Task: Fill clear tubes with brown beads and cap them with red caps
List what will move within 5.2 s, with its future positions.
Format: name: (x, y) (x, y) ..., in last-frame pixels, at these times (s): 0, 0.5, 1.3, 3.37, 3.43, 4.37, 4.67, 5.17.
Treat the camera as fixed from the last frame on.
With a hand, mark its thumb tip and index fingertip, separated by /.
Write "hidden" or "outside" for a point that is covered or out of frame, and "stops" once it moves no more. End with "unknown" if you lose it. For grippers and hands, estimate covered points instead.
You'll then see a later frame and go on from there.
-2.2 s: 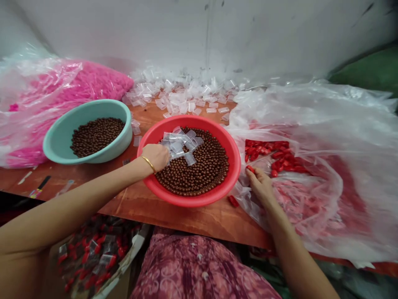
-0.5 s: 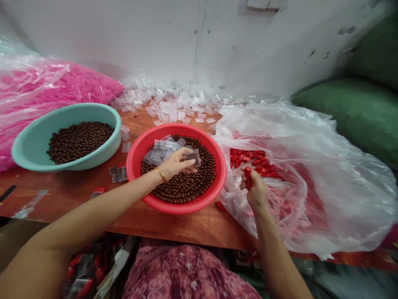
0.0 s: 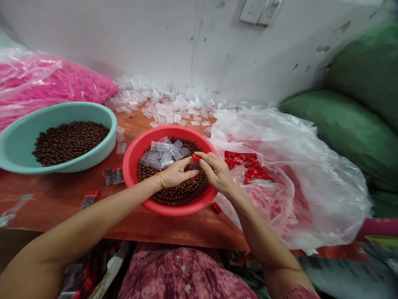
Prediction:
clear plastic tube: (193, 165) (192, 166) (193, 172) (69, 245) (56, 256) hidden hidden hidden
red cap: (196, 158) (198, 160) (199, 167) (71, 233) (59, 243) hidden hidden hidden
clear plastic tube: hidden hidden hidden hidden hidden hidden (188, 163) (195, 155)
left hand: (202, 173)/(202, 166) (194, 173)/(193, 170) (192, 179)/(191, 177) (86, 231)/(78, 235) (77, 242)/(68, 248) (179, 171)/(177, 170) (189, 168)/(187, 171) (202, 166)/(198, 158)
right hand: (202, 161)/(193, 154) (200, 165)/(194, 156) (200, 174)/(193, 164) unknown

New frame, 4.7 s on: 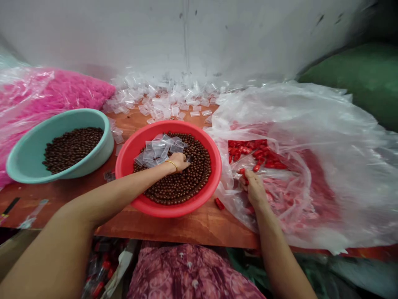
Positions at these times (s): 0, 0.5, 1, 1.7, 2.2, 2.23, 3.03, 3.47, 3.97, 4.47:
clear plastic tube: (186, 159) (187, 152) (184, 160) (185, 167) (182, 162) (181, 162) (181, 160) (181, 162) (181, 169) (187, 175)
red cap: (242, 172) (251, 174) (218, 152) (190, 153) (190, 155) (191, 156) (190, 153) (185, 156) (185, 166) (190, 173)
left hand: (188, 165)/(185, 167) (193, 163)/(192, 154) (190, 169)/(188, 167) (182, 175)/(186, 173) (187, 173)/(186, 170) (187, 173)/(186, 170) (185, 171)/(186, 166) (184, 173)/(183, 168) (183, 181)/(182, 178) (186, 183)/(187, 182)
right hand: (244, 169)/(240, 175) (251, 170)/(250, 176) (211, 158)/(210, 154) (187, 159)/(189, 157) (186, 161)/(186, 156) (185, 164)/(186, 158) (190, 150)/(188, 152) (187, 162)/(179, 151) (187, 170)/(180, 162) (195, 143)/(177, 140)

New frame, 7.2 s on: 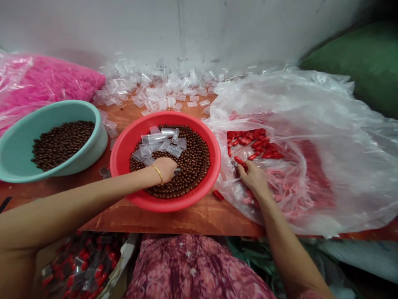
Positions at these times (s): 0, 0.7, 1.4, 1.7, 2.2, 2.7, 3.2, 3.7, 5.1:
clear plastic tube: (177, 170) (181, 150) (180, 152) (180, 155) (174, 146) (176, 151) (170, 154) (170, 154) (186, 163)
red cap: (240, 162) (242, 157) (204, 141) (196, 145) (196, 135) (182, 141) (175, 146) (174, 150) (190, 157)
red cap: hidden hidden (209, 159) (206, 156) (201, 151) (198, 139) (190, 155) (186, 160) hidden
left hand: (173, 173)/(172, 173) (188, 157)/(186, 150) (188, 163)/(187, 155) (188, 166)/(187, 160) (182, 154)/(181, 149) (179, 159)/(182, 156) (171, 158)/(181, 155) (180, 167)/(178, 163) (190, 176)/(193, 168)
right hand: (238, 165)/(241, 167) (243, 162)/(242, 166) (203, 146)/(198, 150) (187, 157)/(188, 150) (195, 138)/(192, 140) (186, 141)/(182, 136) (181, 156)/(174, 145) (181, 164)/(173, 143) (195, 162)/(188, 155)

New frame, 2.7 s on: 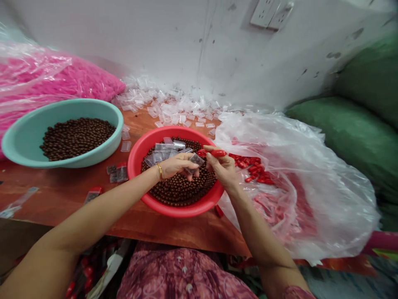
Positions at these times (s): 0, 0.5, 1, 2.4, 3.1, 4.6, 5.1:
clear plastic tube: (197, 160) (192, 162) (191, 162) (202, 173) (202, 176) hidden hidden
red cap: (203, 153) (198, 156) (197, 159) (208, 168) (207, 172) hidden hidden
red cap: (218, 154) (210, 166) (207, 169) hidden hidden hidden hidden
left hand: (201, 168)/(200, 166) (193, 165)/(200, 164) (200, 175)/(197, 171) (206, 184)/(209, 178) (205, 186)/(204, 183) unknown
right hand: (208, 153)/(202, 149) (202, 166)/(197, 155) (200, 172)/(199, 153) (213, 173)/(206, 166) (212, 178)/(204, 168) (245, 153)/(245, 151) (233, 161)/(234, 156)

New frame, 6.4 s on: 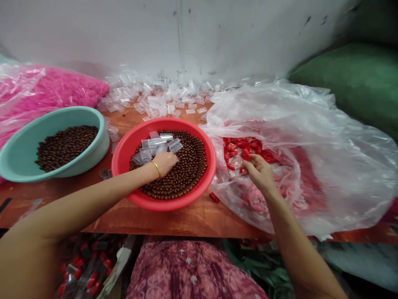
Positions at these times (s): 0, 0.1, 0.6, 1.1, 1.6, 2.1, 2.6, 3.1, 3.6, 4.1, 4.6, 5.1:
clear plastic tube: hidden hidden (185, 151) (183, 153) (188, 159) (177, 152) (169, 143) (177, 149) (175, 150) (178, 151) (176, 152) (173, 155)
red cap: (246, 155) (247, 156) (239, 166) (231, 165) (205, 150) (198, 147) (181, 165) (185, 132) (188, 145) (189, 143) (181, 145) (176, 152)
left hand: (172, 162)/(172, 165) (174, 169)/(173, 171) (189, 154)/(191, 154) (187, 161)/(188, 152) (193, 169)/(194, 160) (182, 162)/(183, 150) (173, 152)/(175, 141) (179, 159)/(183, 150) (178, 157)/(181, 148) (183, 162)/(186, 155) (185, 160)/(182, 155) (180, 164)/(179, 160)
right hand: (242, 160)/(244, 157) (244, 163)/(247, 160) (240, 168)/(237, 171) (232, 168)/(228, 168) (205, 155)/(199, 147) (191, 154)/(192, 149) (178, 156)/(181, 155) (174, 139)/(184, 144) (180, 149)/(186, 150) (187, 149)/(188, 143) (190, 150)/(178, 139) (188, 159)/(173, 145)

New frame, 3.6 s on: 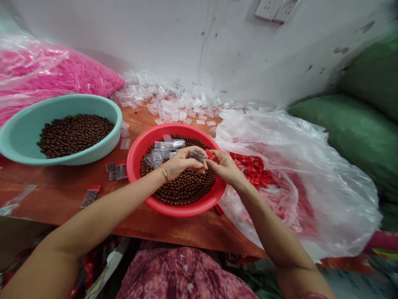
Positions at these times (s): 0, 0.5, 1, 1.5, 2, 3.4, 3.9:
clear plastic tube: (198, 157) (200, 159) (198, 159) (194, 161) (201, 177) hidden hidden
red cap: (210, 154) (211, 153) (204, 154) (198, 159) (207, 177) hidden hidden
red cap: hidden hidden hidden hidden hidden (248, 179) (247, 189)
left hand: (202, 165)/(204, 156) (205, 170)/(206, 164) (207, 169)/(203, 163) (199, 171)/(199, 168) (201, 186)/(197, 183) unknown
right hand: (204, 157)/(206, 158) (209, 159)/(209, 153) (212, 159)/(202, 148) (209, 168)/(197, 152) (217, 144)/(194, 137) (248, 184)/(245, 178) (245, 193)/(242, 190)

